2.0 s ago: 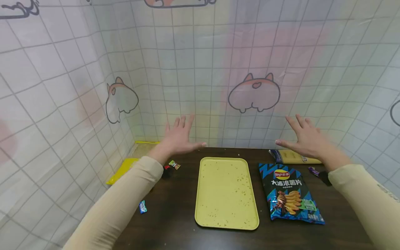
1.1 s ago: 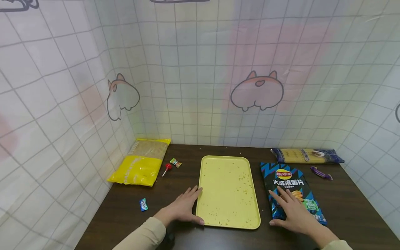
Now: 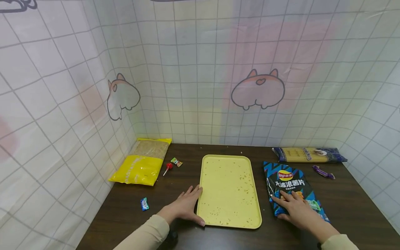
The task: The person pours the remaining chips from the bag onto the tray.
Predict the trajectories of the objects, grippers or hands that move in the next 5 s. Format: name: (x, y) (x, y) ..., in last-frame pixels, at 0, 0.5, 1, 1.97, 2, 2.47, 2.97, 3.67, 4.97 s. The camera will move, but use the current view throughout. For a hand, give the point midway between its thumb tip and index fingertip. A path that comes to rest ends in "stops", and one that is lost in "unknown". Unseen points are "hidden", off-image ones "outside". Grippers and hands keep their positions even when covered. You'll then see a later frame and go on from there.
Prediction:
blue Lay's chip bag: (292, 190) (293, 190) (291, 187) (279, 177) (278, 177) (247, 179) (243, 178) (246, 175) (247, 172)
right hand: (270, 204) (275, 201) (281, 199) (281, 190) (280, 190) (255, 191) (251, 184) (255, 171) (258, 167)

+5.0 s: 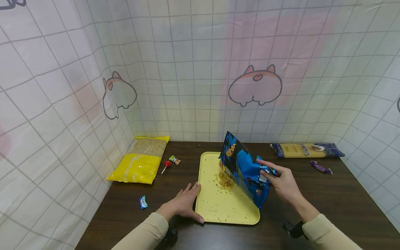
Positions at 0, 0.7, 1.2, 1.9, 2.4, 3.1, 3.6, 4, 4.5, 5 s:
blue Lay's chip bag: (244, 169) (247, 173) (247, 173) (246, 171) (246, 173) (245, 165) (242, 160) (242, 160) (243, 161) (242, 168)
right hand: (256, 164) (258, 164) (257, 163) (255, 161) (255, 158) (252, 154) (249, 152) (248, 150) (251, 153) (255, 159)

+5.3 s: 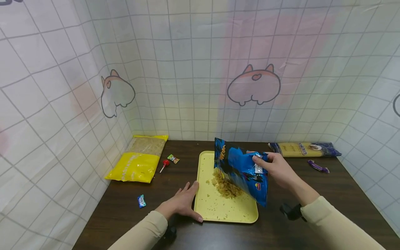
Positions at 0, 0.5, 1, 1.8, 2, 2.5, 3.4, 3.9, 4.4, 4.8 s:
blue Lay's chip bag: (241, 169) (241, 171) (241, 172) (239, 175) (240, 178) (244, 176) (244, 161) (240, 154) (240, 153) (241, 156)
right hand: (255, 162) (249, 162) (248, 160) (247, 160) (248, 164) (252, 159) (248, 144) (243, 138) (242, 136) (245, 139)

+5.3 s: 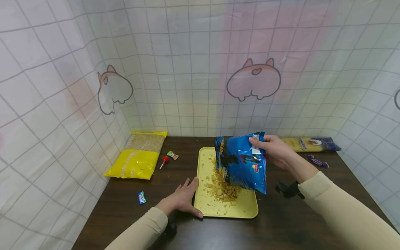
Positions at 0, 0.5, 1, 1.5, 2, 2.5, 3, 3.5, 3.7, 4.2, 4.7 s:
blue Lay's chip bag: (242, 161) (245, 159) (252, 150) (250, 151) (243, 159) (243, 157) (249, 153) (247, 153) (249, 153) (247, 159) (248, 158)
right hand: (247, 143) (256, 143) (256, 134) (255, 135) (249, 138) (247, 136) (251, 137) (253, 136) (254, 136) (253, 142) (253, 141)

